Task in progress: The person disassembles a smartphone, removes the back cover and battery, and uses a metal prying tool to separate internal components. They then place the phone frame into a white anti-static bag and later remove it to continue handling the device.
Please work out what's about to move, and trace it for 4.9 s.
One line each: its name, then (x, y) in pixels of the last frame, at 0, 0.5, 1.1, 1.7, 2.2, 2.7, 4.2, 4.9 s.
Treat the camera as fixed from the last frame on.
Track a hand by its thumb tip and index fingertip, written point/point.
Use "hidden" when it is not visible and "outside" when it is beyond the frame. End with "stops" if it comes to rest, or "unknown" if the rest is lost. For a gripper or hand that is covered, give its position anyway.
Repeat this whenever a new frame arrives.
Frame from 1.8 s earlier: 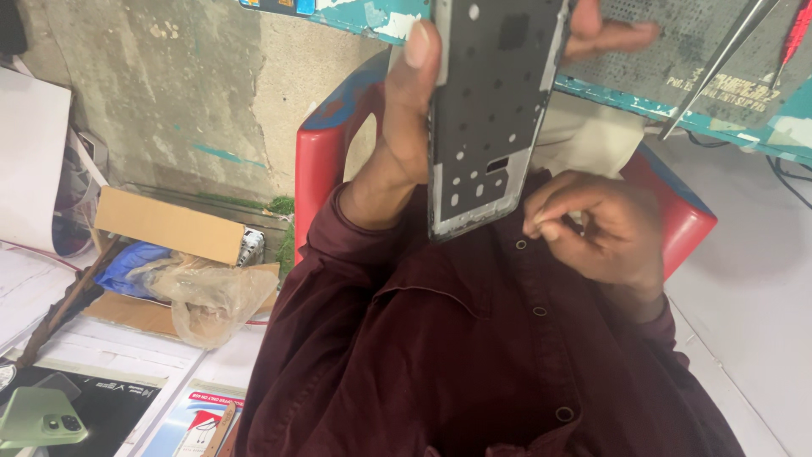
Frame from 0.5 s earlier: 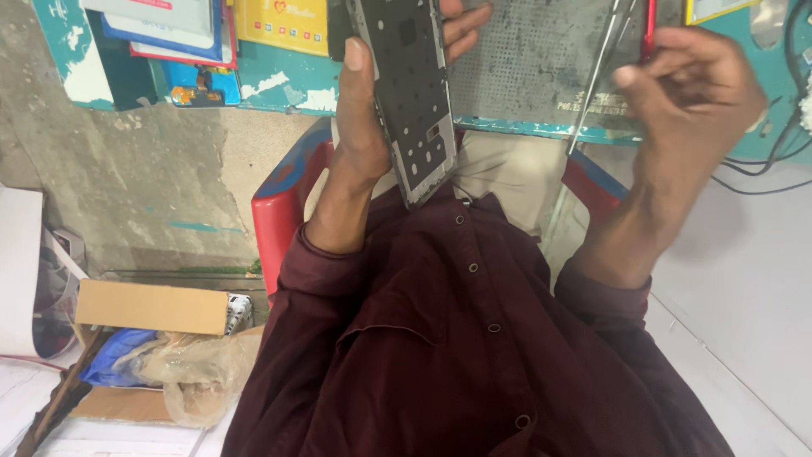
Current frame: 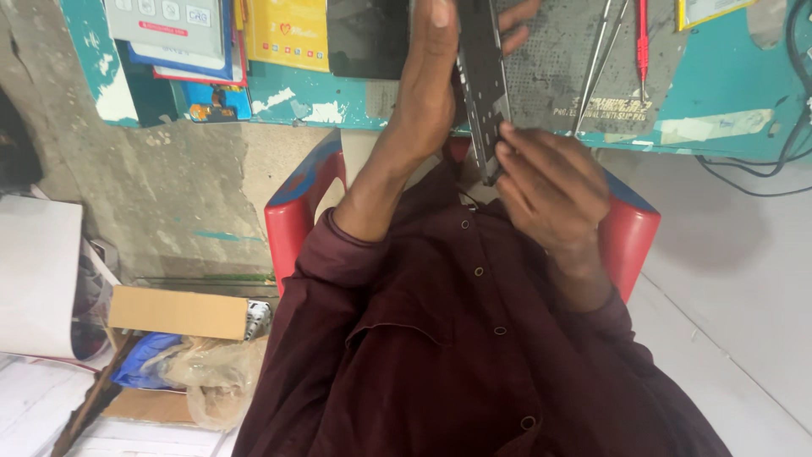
gray and black phone chassis: (482, 79) (508, 135) (715, 80) (712, 57) (679, 89) stops
black phone screen with green backing: (368, 32) (368, 32) outside (362, 4) (409, 23) (739, 93) (714, 53) (714, 53)
yellow Meetou pouch: (289, 28) (289, 28) (289, 28) (289, 28) (289, 28) (289, 28) outside outside
left hand: (436, 26)/outside (454, 128)/(398, 14) (361, 54)/(295, 18) (343, 39)/(326, 27) (378, 91)/(360, 74) (567, 161)/(576, 121) outside (341, 39)/(313, 7)
right hand: (492, 168)/(504, 146) (534, 184)/(547, 181) (699, 158)/(705, 152) (692, 142)/(692, 129) (656, 156)/(686, 130) (690, 174)/(726, 153) (669, 136)/(670, 122) (522, 111)/(524, 99)

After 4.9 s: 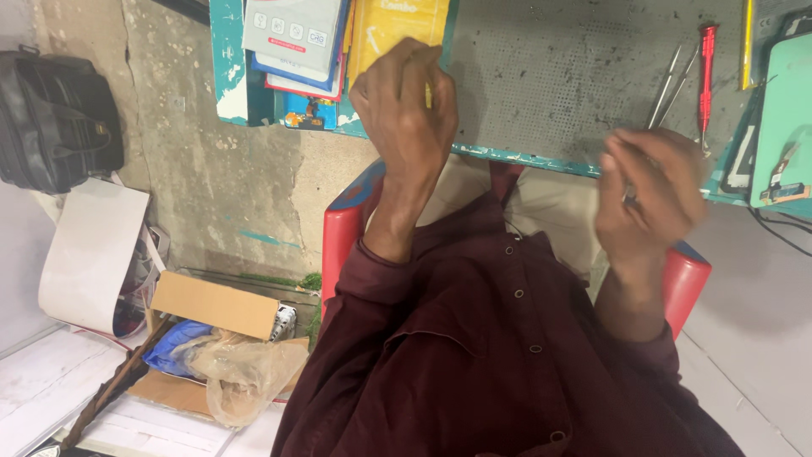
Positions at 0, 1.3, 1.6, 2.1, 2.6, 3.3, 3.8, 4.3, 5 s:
yellow Meetou pouch: (400, 25) (593, 116) (573, 127) (535, 99) (498, 51) (493, 31) (475, 11) (534, 14) (499, 44)
yellow Meetou pouch with rubber band: hidden (424, 24) (426, 20) (417, 14) (416, 20) (408, 31) (413, 18) outside (405, 1)
white RD Mobile LCD pouch: (292, 15) (292, 15) (292, 15) (292, 15) (292, 15) (292, 15) (292, 15) (292, 15) outside
left hand: (441, 66)/(428, 37) (455, 50)/(418, 15) (440, 34)/(400, 1) (431, 32)/(401, 5) (444, 67)/(411, 46) (445, 93)/(394, 49) (445, 76)/(394, 33) (449, 39)/(399, 1) outside
right hand: (604, 150)/(610, 140) (617, 138)/(618, 119) (597, 150)/(605, 122) (560, 127)/(572, 91) (532, 71)/(555, 21) (520, 44)/outside (481, 30)/outside (565, 44)/outside (528, 70)/(561, 15)

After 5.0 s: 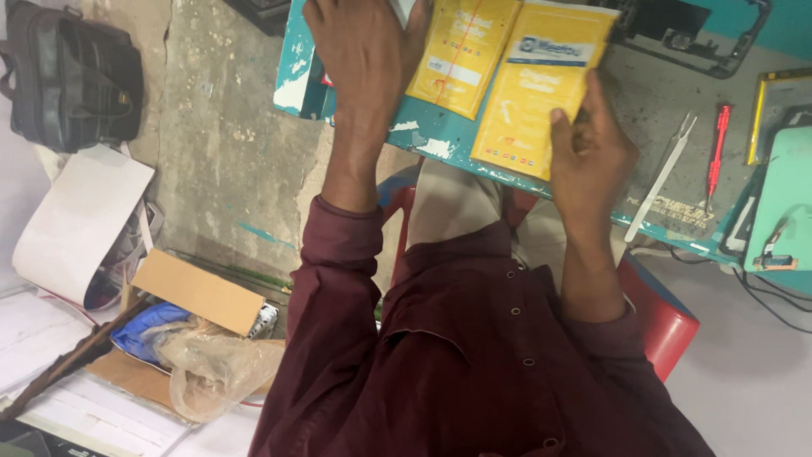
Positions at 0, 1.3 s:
yellow Meetou pouch: (543, 89) (481, 54)
white RD Mobile LCD pouch: (400, 10) (556, 187)
left hand: outside (542, 193)/(510, 138)
right hand: (559, 116)/(594, 75) (570, 192)/(610, 156)

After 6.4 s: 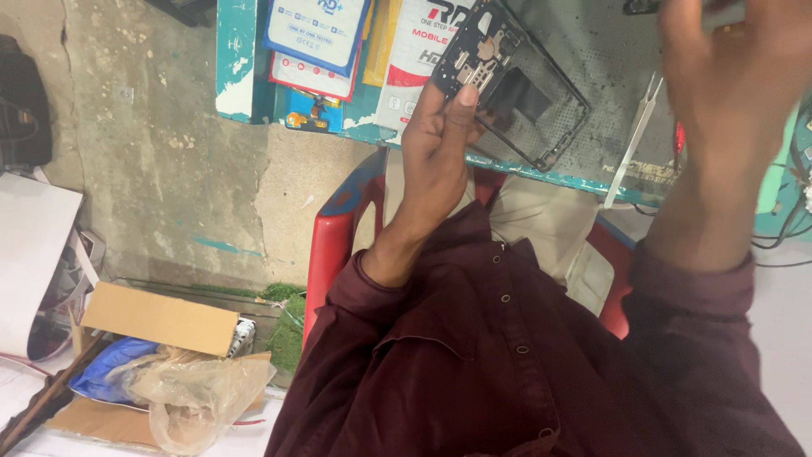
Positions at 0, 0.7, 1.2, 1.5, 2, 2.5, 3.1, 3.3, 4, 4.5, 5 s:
white RD Mobile LCD pouch: (421, 53) (421, 53) (421, 53) (421, 53) (421, 53) (421, 53) (421, 53) (421, 53) (421, 53) (421, 53) (440, 45)
black plastic phone frame: (510, 83) (533, 87) (531, 84) (535, 88) (541, 93) (534, 104) (535, 108) (535, 109) (522, 127) (534, 106) (557, 138)
left hand: (467, 94)/(476, 60) (506, 117)/(504, 75) (508, 120)/(505, 76) (514, 122)/(514, 84) (516, 129)/(513, 85) (516, 121)/(510, 82) (523, 123)/(510, 77) (517, 121)/(510, 85) (505, 98)/(511, 72) (530, 97)/(508, 35) (485, 65)/(423, 5)
right hand: (675, 22)/outside (583, 87)/(591, 78) (571, 75)/(581, 66) (576, 73)/(585, 71) (581, 82)/(586, 70) (570, 91)/(574, 73) (569, 92)/(572, 80) (572, 93)/(575, 80) (574, 107)/(564, 94) (507, 190)/(603, 62) (530, 178)/(639, 60)

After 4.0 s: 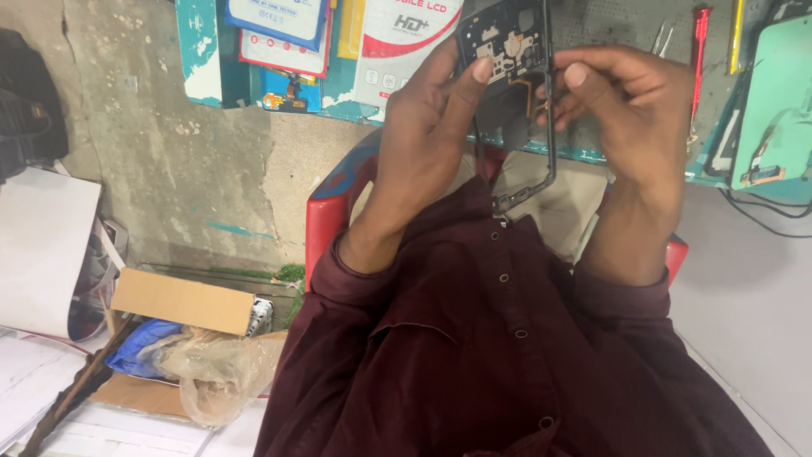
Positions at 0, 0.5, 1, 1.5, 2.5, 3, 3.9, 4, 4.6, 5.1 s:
white RD Mobile LCD pouch: (409, 25) (409, 25) (411, 10) (435, 12) (528, 147) (535, 148) (513, 152) (507, 153) (491, 169) (471, 166)
black plastic phone frame: (510, 99) (520, 74) (548, 109) (584, 98) outside outside (637, 18) (623, 34) (558, 60) (503, 78)
left hand: (482, 67)/(493, 36) (512, 64)/outside (461, 30)/outside (469, 45)/outside (534, 213)/(524, 63) (541, 225)/(531, 68) (531, 208)/(516, 75) (524, 208)/(515, 80) (486, 199)/(509, 92) (441, 177)/(513, 106)
right hand: (569, 71)/(559, 57) (498, 169)/(600, 16) (520, 156)/(642, 10) (554, 145)/(691, 1) (792, 17)/outside (741, 59)/outside (560, 133)/outside (544, 146)/outside (496, 159)/outside (475, 186)/(545, 25)

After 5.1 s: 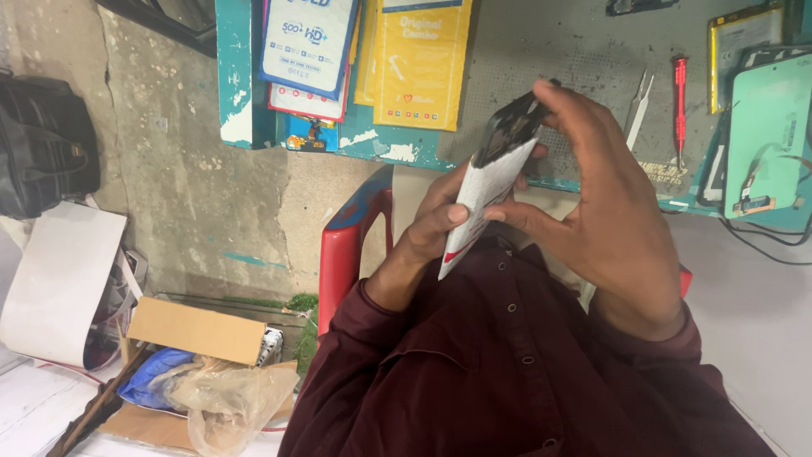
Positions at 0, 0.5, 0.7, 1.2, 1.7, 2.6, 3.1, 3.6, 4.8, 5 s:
white RD Mobile LCD pouch: (482, 201) (475, 207) (475, 221) (467, 229) (474, 248) (467, 230) (461, 231) (452, 234) (461, 225) (475, 211)
black plastic phone frame: (510, 129) (498, 154) (498, 190) (479, 217) (496, 247) (479, 232) (473, 232) (463, 237) (477, 227) (497, 210)
left hand: (456, 212)/(519, 149) (447, 222)/(516, 147) (457, 250)/(509, 155) (450, 279)/(489, 178) (496, 310)/(488, 182) (498, 274)/(470, 170) (501, 268)/(464, 166) (493, 270)/(452, 169) (499, 267)/(464, 163) (508, 251)/(475, 152)
right hand: (486, 219)/(544, 89) (487, 233)/(523, 129) (489, 248)/(520, 158) (486, 266)/(491, 199) (509, 267)/(543, 205) (621, 161)/(621, 145) (586, 111)/(640, 70) (553, 99)/(607, 51) (555, 117)/(655, 66) (536, 113)/(630, 58)

